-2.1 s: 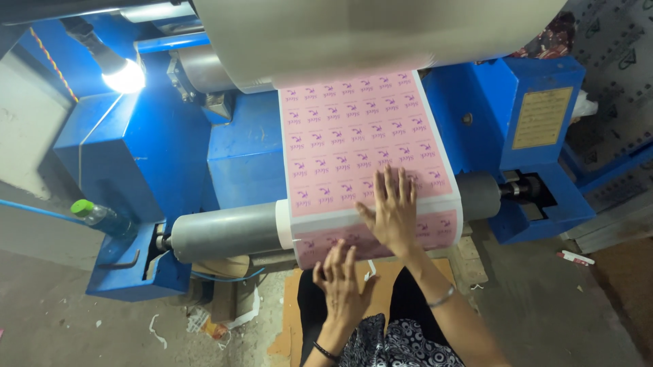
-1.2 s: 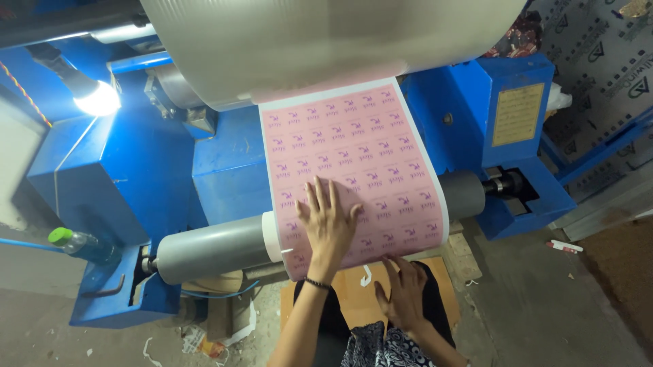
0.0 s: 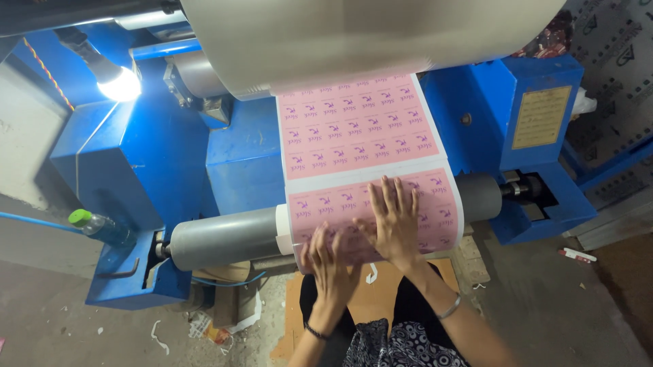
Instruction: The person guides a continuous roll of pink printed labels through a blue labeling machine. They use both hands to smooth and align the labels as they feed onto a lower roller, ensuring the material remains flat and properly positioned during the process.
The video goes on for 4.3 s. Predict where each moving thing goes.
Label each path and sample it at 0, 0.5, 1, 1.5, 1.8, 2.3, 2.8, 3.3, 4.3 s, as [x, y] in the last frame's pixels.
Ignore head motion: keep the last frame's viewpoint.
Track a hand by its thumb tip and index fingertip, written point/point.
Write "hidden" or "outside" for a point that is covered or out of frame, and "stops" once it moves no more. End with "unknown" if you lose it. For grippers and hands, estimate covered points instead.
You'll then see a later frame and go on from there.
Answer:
left hand: [363, 254]/[339, 232] [356, 186]/[331, 164] [372, 236]/[344, 206] [373, 282]/[350, 253] [365, 290]/[336, 263] [344, 204]/[302, 181] [367, 199]/[327, 175] [372, 253]/[336, 222] [344, 168]/[303, 151]
right hand: [356, 221]/[373, 182] [368, 263]/[380, 233] [388, 292]/[393, 265] [392, 183]/[411, 149] [386, 197]/[400, 163] [399, 246]/[418, 215] [411, 286]/[418, 264] [408, 174]/[430, 143] [405, 255]/[421, 232]

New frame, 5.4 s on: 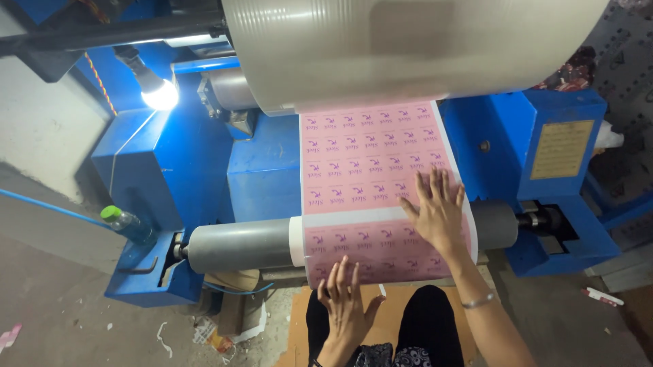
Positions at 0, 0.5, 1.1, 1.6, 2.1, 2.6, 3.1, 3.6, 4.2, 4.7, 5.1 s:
left hand: [386, 296]/[355, 262] [365, 194]/[330, 168] [376, 239]/[342, 213] [377, 291]/[346, 258] [375, 313]/[344, 278] [375, 215]/[347, 183] [375, 262]/[348, 227] [388, 315]/[362, 276] [368, 195]/[352, 170] [375, 253]/[357, 224] [378, 297]/[360, 262]
right hand: [400, 199]/[418, 171] [418, 246]/[438, 218] [439, 271]/[459, 247] [402, 171]/[427, 141] [405, 220]/[421, 193] [423, 264]/[444, 239] [427, 252]/[432, 241] [398, 191]/[412, 161] [410, 247]/[427, 217] [425, 270]/[431, 252] [395, 174]/[418, 147]

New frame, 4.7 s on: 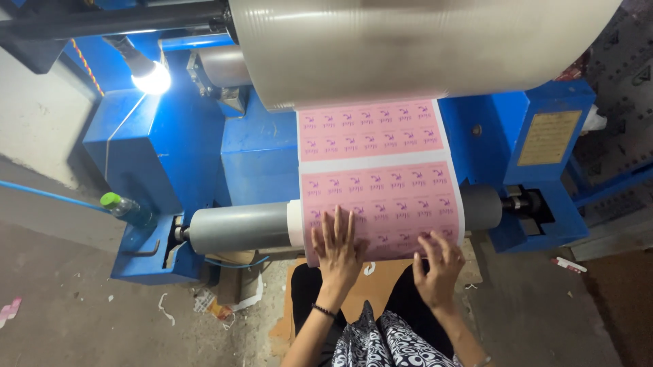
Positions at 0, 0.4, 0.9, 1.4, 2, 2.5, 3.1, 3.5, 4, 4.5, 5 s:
left hand: [367, 241]/[350, 213] [370, 281]/[353, 249] [351, 226]/[326, 198] [356, 171]/[330, 148] [363, 231]/[338, 203] [363, 269]/[341, 245] [353, 164]/[315, 147] [371, 200]/[333, 176] [371, 252]/[341, 222] [343, 210]/[308, 189] [370, 183]/[336, 159]
right hand: [414, 256]/[420, 239] [387, 163]/[410, 136] [391, 207]/[408, 181] [395, 253]/[410, 230] [403, 176]/[425, 147] [390, 198]/[406, 172] [403, 252]/[418, 230] [424, 246]/[452, 223] [371, 171]/[404, 144] [362, 229]/[388, 195] [377, 268]/[392, 243]

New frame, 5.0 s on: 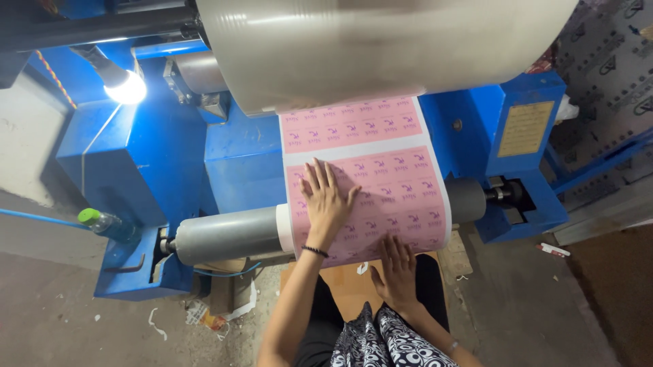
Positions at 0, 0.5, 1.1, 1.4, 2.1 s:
left hand: [358, 184]/[322, 161] [368, 239]/[332, 211] [354, 277]/[327, 251] [338, 212]/[303, 188] [365, 216]/[335, 189]
right hand: [370, 267]/[384, 241] [405, 197]/[436, 173] [347, 228]/[364, 196] [353, 256]/[369, 229] [411, 220]/[442, 192]

